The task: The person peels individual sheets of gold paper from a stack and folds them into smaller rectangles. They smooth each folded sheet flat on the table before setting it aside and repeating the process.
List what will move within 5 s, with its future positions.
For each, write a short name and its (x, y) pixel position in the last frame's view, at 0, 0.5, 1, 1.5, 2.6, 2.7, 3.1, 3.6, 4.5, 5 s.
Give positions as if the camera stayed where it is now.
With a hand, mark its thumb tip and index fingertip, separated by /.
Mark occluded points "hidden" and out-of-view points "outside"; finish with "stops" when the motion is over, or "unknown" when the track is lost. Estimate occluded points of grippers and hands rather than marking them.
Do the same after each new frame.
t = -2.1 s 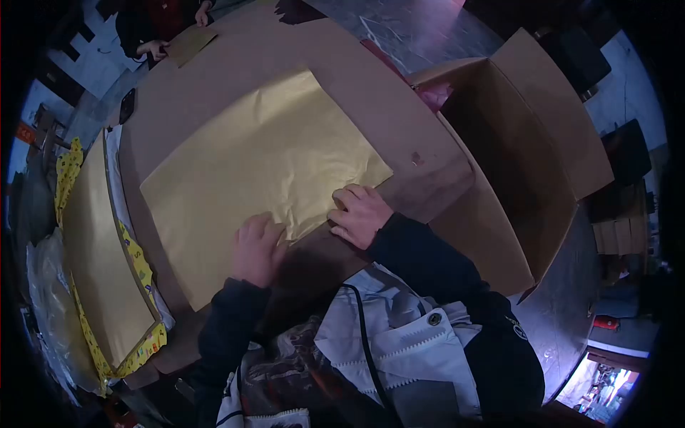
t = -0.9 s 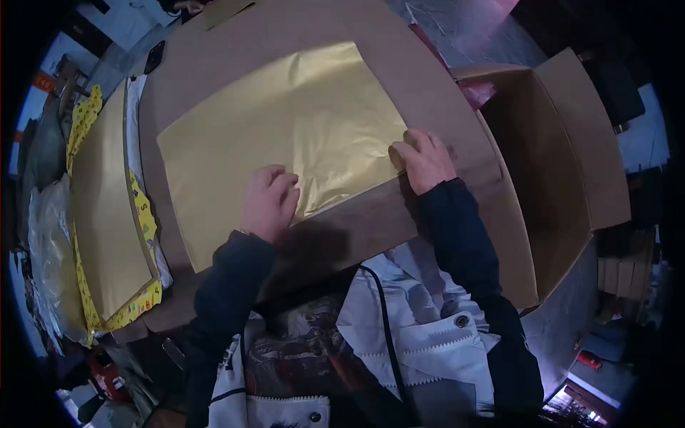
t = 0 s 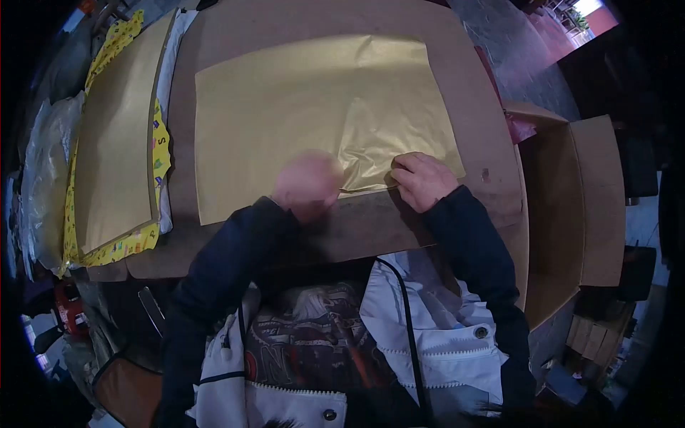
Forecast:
gold paper sheet: (321, 120) (321, 120) (330, 119) (343, 120) (299, 124) (294, 125) (287, 127) (299, 123) (319, 110) (309, 111)
left hand: (334, 191)/(334, 180) (347, 198)/(348, 179) (343, 196)/(345, 190) (350, 196)/(350, 191) (328, 205)/(324, 193) (303, 206)/(296, 194) (250, 224)/(243, 214) (241, 215)/(234, 207) (227, 207)/(222, 193) (278, 124)/(279, 115)
right hand: (401, 187)/(397, 178) (402, 179)/(400, 172) (405, 184)/(403, 179) (399, 192)/(397, 176) (431, 174)/(429, 158) (431, 173)/(429, 157) (432, 171)/(431, 152) (427, 158)/(433, 139) (250, 133)/(247, 107) (365, 55)/(374, 42)

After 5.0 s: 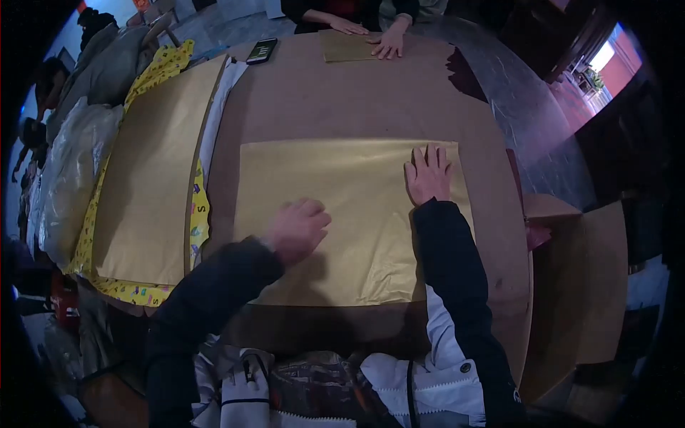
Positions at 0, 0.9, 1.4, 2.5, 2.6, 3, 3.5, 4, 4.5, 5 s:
gold paper sheet: (351, 219) (349, 216) (345, 220) (348, 219) (342, 219) (338, 211) (343, 207) (347, 213) (341, 214) (327, 216)
left hand: (323, 233)/(325, 223) (291, 164)/(280, 141) unknown
right hand: (408, 164)/(417, 148) (291, 179)/(297, 155) (394, 155)/(406, 136) (431, 157)/(437, 148) (434, 156)/(440, 148) (446, 145)/(459, 143) (455, 137)/(460, 140) (464, 128)/(474, 115) (413, 150)/(426, 132) (361, 150)/(369, 130)

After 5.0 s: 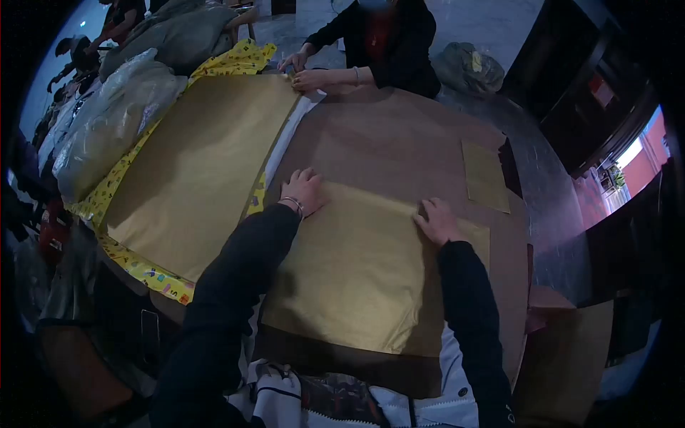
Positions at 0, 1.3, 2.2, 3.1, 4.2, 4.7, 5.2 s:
gold paper sheet: (369, 267) (377, 316) (377, 314) (380, 295) (378, 305) (456, 288) (467, 195)
left hand: (326, 202)/(319, 176) (293, 365)/(298, 363) (338, 330)/(343, 303) (314, 332)/(315, 313) (328, 260)/(317, 229) (384, 213)/(392, 219) (377, 96)/(380, 104)
right hand: (416, 218)/(425, 202) (452, 355)/(457, 356) (457, 292)/(472, 271) unknown

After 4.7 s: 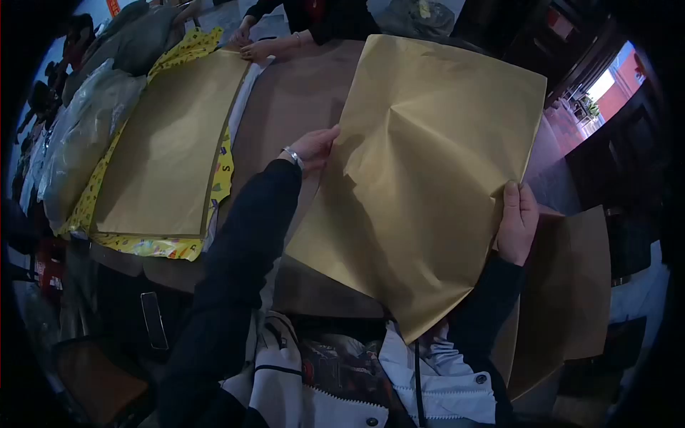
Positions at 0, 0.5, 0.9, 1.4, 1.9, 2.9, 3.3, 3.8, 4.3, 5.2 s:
gold paper sheet: (417, 171) (397, 79) (362, 202) (355, 207) (352, 208) (347, 206) stops
left hand: (337, 126)/(348, 133) (301, 22)/(307, 29) (274, 230)/(270, 238) (292, 185)/(279, 175) (276, 188)/(274, 169) (279, 174)/(281, 156) (307, 175)/(305, 153) (308, 170)/(307, 152) (307, 167)/(309, 150) (334, 222)/(338, 197)
right hand: (512, 181)/(499, 186) (520, 104)/(512, 116) (443, 249)/(445, 249) (441, 244)/(439, 245) (433, 242)/(434, 238) (427, 237)/(432, 237) (425, 236)/(431, 236) (428, 237)/(434, 235) (397, 198)/(399, 178) (391, 195)/(400, 169)

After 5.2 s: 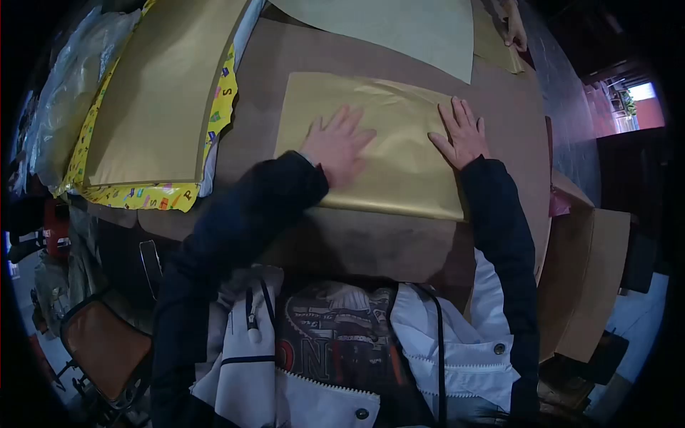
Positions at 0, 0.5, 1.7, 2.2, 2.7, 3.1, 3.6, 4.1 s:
gold paper sheet: (375, 144) (370, 146) (386, 153) (385, 145) (433, 143) (382, 178) (378, 174) (376, 174)
left hand: (361, 162)/(368, 131) (315, 200)/(313, 165) (351, 212)/(369, 194) (392, 195)/(398, 185) (342, 106)/(367, 112) (327, 129)/(339, 134) (325, 126)/(336, 127) (313, 130)/(322, 126)
right hand: (431, 137)/(444, 108) (425, 140)/(442, 110) (453, 227)/(477, 199) (455, 229)/(475, 203) (514, 206)/(535, 184) (456, 189)/(463, 163) (460, 185)/(459, 169) (401, 170)/(410, 140)

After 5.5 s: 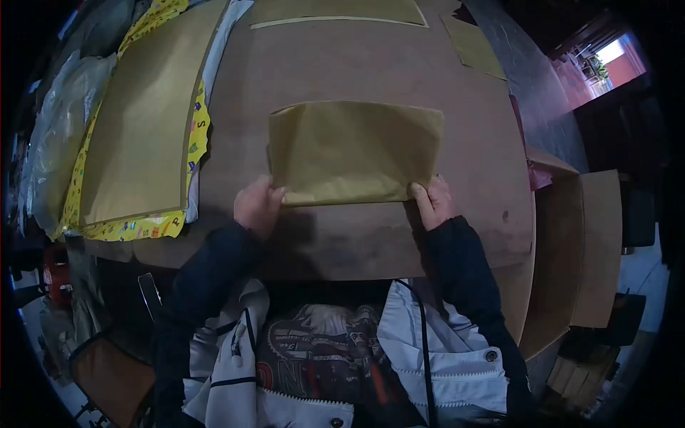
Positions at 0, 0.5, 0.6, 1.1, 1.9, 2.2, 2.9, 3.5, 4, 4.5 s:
gold paper sheet: (353, 155) (348, 155) (346, 156) (345, 158) (343, 157) (344, 156) (341, 154) (337, 158) (341, 158) (347, 158)
left hand: (281, 195)/(275, 181) (302, 137)/(296, 118) (300, 134)/(294, 118) (285, 135)/(275, 132) (280, 127)/(278, 119) (282, 122)/(279, 119) (282, 121)/(278, 117) (307, 147)/(295, 118) (303, 190)/(301, 160) (299, 189)/(297, 159)
right hand: (412, 191)/(411, 179) (413, 177)/(414, 169) (413, 179)/(412, 171) (413, 182)/(412, 175) (416, 181)/(412, 175) (415, 180)/(412, 175) (358, 148)/(375, 118) (371, 147)/(387, 119) (342, 158)/(364, 122) (364, 210)/(383, 171)

